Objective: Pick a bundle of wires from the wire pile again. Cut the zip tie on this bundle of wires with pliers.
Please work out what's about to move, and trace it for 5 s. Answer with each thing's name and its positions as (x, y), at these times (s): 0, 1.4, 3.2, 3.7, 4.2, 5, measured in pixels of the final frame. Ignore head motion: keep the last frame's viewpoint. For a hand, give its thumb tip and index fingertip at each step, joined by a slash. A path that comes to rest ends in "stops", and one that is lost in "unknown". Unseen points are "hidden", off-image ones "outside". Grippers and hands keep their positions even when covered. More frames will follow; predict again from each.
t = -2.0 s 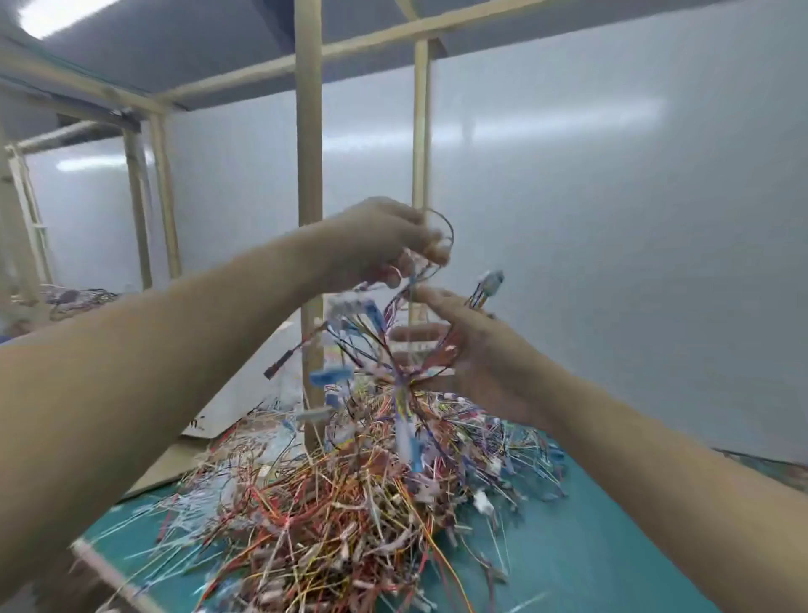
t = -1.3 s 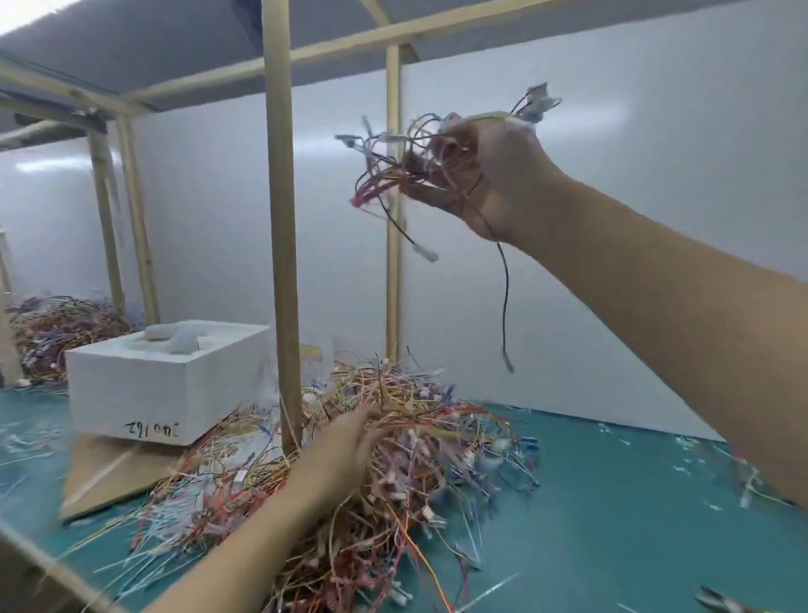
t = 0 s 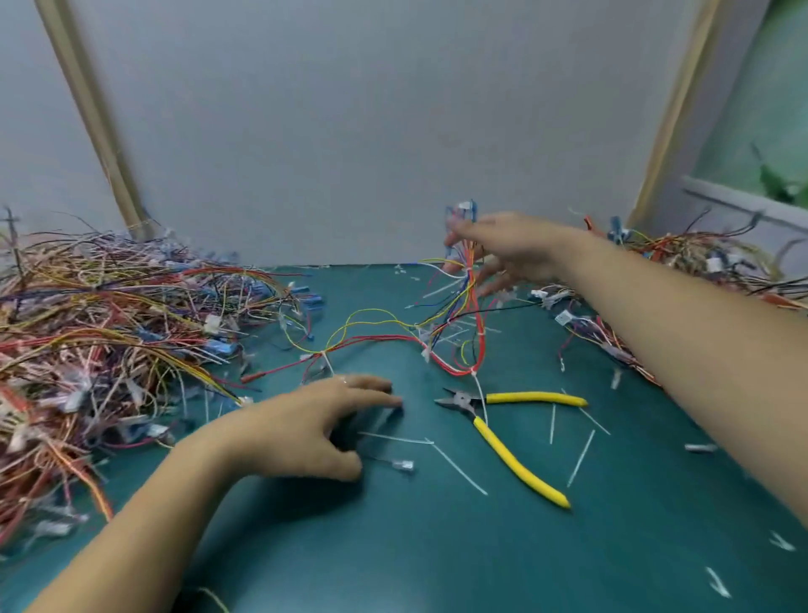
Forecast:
multicolored wire bundle with zip ties: (436, 331) (388, 334) hidden hidden hidden (420, 328)
yellow-handled cutting pliers: (499, 420) (482, 393) hidden hidden hidden (469, 497)
left hand: (348, 458)/(410, 399) (348, 344)/(369, 348) unknown
right hand: (445, 222)/(451, 251) (470, 335)/(426, 374) unknown

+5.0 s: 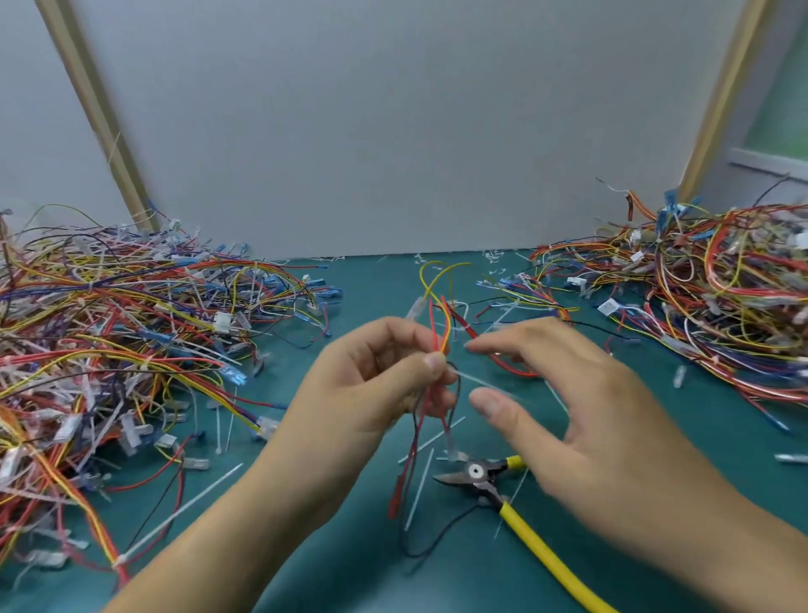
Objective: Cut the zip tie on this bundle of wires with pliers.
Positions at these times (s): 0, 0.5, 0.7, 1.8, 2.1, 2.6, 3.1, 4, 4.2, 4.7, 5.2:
multicolored wire bundle with zip ties: (461, 322) (479, 346) (476, 345) (462, 368) (453, 372) (444, 369) (448, 373) (467, 375) (448, 366) (463, 375) (428, 390)
left hand: (451, 366)/(442, 354) (480, 414)/(466, 386) (466, 409)/(467, 386) (451, 370)/(486, 372) (451, 366)/(477, 373) (463, 384)/(464, 408) (473, 396)/(468, 428) (484, 432)/(470, 448) (459, 403)/(446, 423) (464, 374)/(463, 395) (463, 387)/(455, 416)
right hand: (478, 390)/(464, 354) (473, 405)/(506, 433) (474, 407)/(509, 435) (467, 409)/(449, 420) (455, 408)/(437, 430) (473, 387)/(481, 424) (478, 380)/(494, 415) (502, 363)/(497, 363) (494, 383)/(492, 387) (488, 377)/(494, 374) (477, 396)/(467, 406)

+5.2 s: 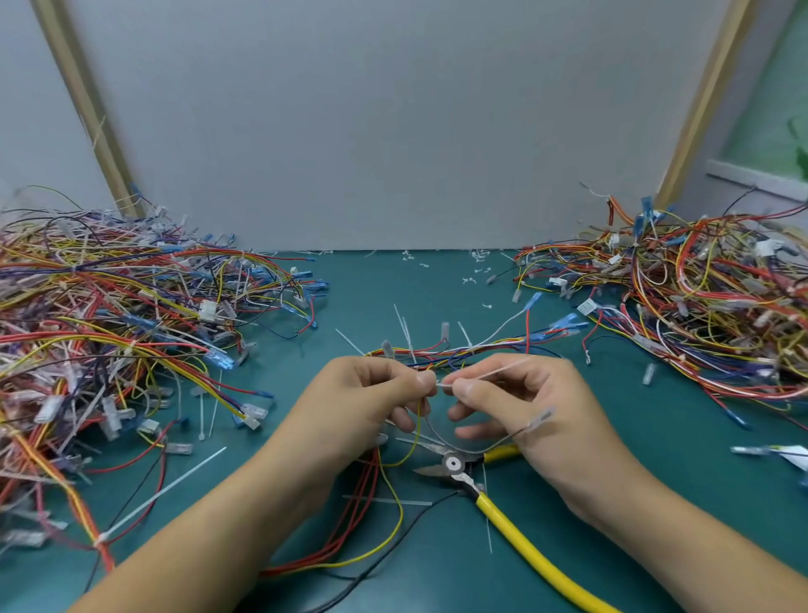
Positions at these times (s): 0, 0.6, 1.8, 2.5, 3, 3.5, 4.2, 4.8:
multicolored wire bundle with zip ties: (410, 379) (413, 381) (443, 343) (447, 355) (443, 356) (435, 356) (434, 353) (464, 360)
left hand: (443, 377)/(435, 405) (438, 393)/(439, 413) (431, 357)/(426, 368) (448, 338)/(413, 359) (449, 366)/(447, 387) (430, 366)/(428, 389) (432, 355)/(433, 381) (456, 376)/(454, 397)
right hand: (457, 387)/(447, 395) (457, 404)/(464, 420) (452, 346)/(451, 349) (468, 361)/(450, 376) (450, 379)/(454, 399) (442, 393)/(453, 418) (457, 365)/(466, 408) (496, 332)/(485, 351)

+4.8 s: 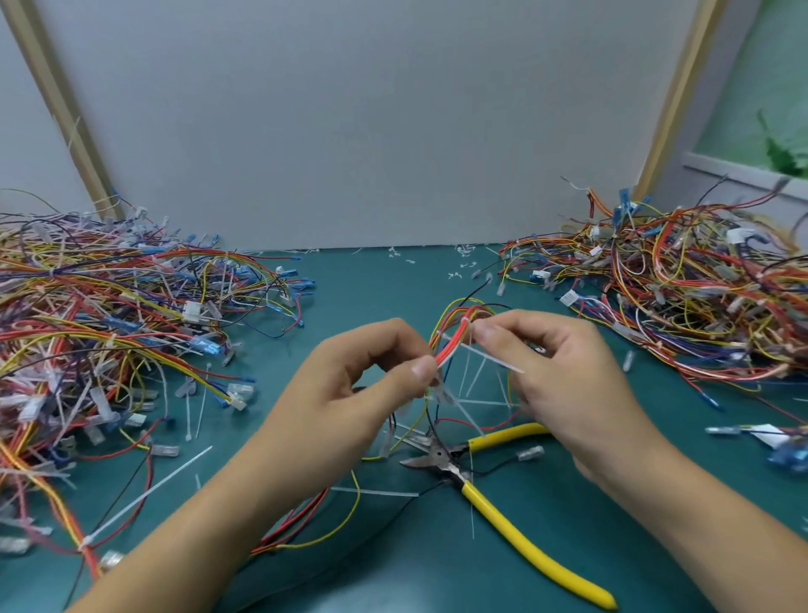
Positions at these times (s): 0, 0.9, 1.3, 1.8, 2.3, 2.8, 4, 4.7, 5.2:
multicolored wire bundle with zip ties: (446, 351) (423, 375) (420, 381) (428, 394) (420, 392) (430, 401) (395, 311) (381, 371) (397, 372)
left hand: (437, 367)/(435, 388) (442, 380)/(427, 396) (426, 385)/(425, 400) (430, 372)/(435, 389) (415, 357)/(419, 370) (429, 349)/(427, 381) (396, 305)/(413, 317) (418, 307)/(400, 361) (427, 340)/(423, 359)
right hand: (477, 324)/(466, 343) (440, 392)/(464, 420) (438, 392)/(464, 431) (465, 385)/(493, 416) (431, 361)/(433, 370) (429, 368)/(442, 390) (443, 252)/(449, 265) (415, 336)/(413, 358) (428, 357)/(441, 381)

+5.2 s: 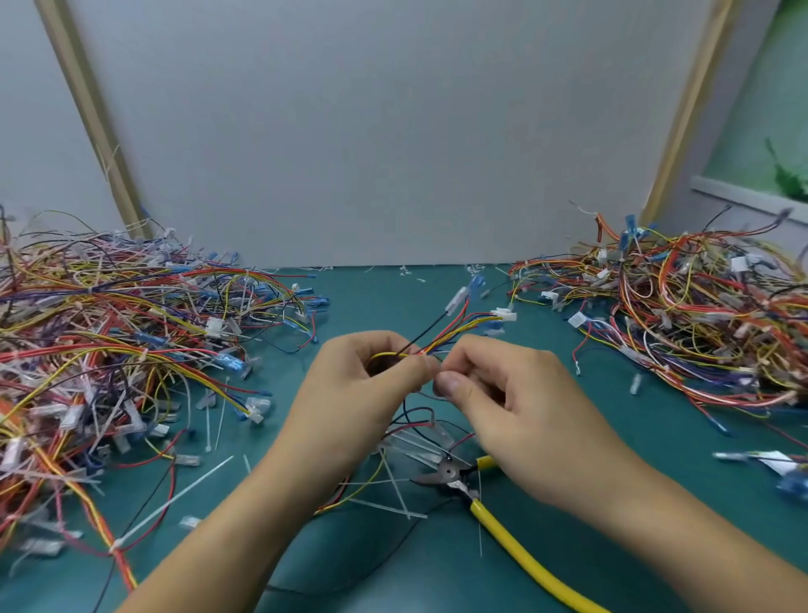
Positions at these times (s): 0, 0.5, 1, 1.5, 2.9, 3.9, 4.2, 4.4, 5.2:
multicolored wire bundle with zip ties: (410, 392) (391, 396) (345, 382) (354, 388) (400, 374) (422, 353) (418, 345) (423, 334) (439, 336)
yellow-handled cutting pliers: (491, 495) (491, 495) (491, 495) (491, 495) (459, 476) (602, 307) (503, 368) (451, 456) (466, 474)
left hand: (440, 362)/(436, 379) (423, 360)/(419, 381) (352, 313)/(370, 328) (362, 311)/(373, 324) (381, 449)/(375, 458) (429, 409)/(436, 395) (415, 390)/(413, 383) (408, 373)/(406, 368) (417, 369)/(427, 358)
right hand: (440, 378)/(452, 402) (433, 381)/(423, 402) (500, 338)/(481, 357) (463, 347)/(450, 349) (444, 477)/(462, 456) (615, 254)/(545, 271) (524, 307)/(458, 324) (444, 381)/(402, 466) (411, 434)/(435, 494)

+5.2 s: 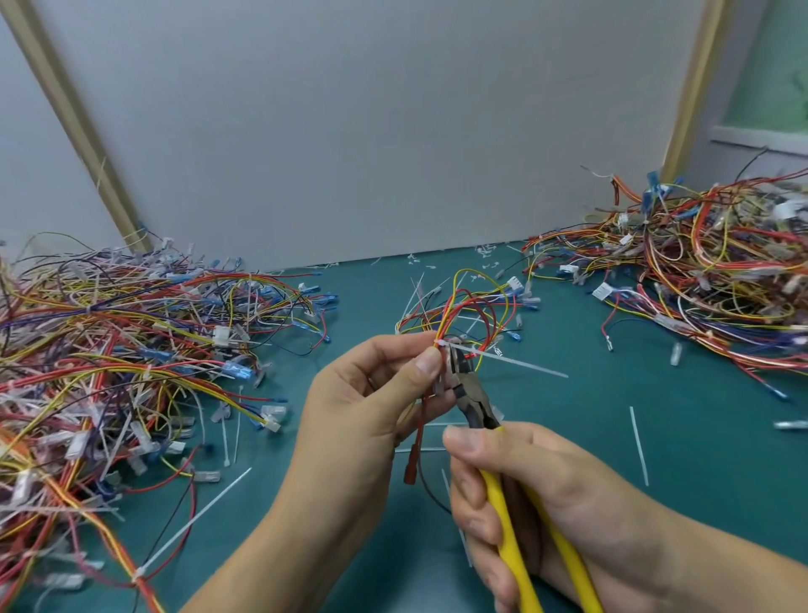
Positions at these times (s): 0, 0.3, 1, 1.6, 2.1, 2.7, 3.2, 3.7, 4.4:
multicolored wire bundle with zip ties: (457, 322) (460, 321) (466, 324) (449, 332) (471, 366) (407, 356) (428, 352) hidden hidden
yellow-handled cutting pliers: (505, 474) (506, 468) (513, 476) (555, 378) (531, 400) (522, 416) (531, 462) hidden hidden
left hand: (437, 360)/(447, 348) (445, 366)/(451, 345) (450, 370)/(456, 353) (445, 375)/(436, 357) (449, 364)/(448, 401) (397, 348)/(399, 349) (426, 351)/(442, 313) unknown
right hand: (437, 434)/(471, 499) (438, 434)/(471, 500) (441, 449)/(481, 502) (515, 334)/(484, 347) (472, 406)/(475, 409) (464, 426)/(464, 435) (462, 453)/(516, 486) unknown

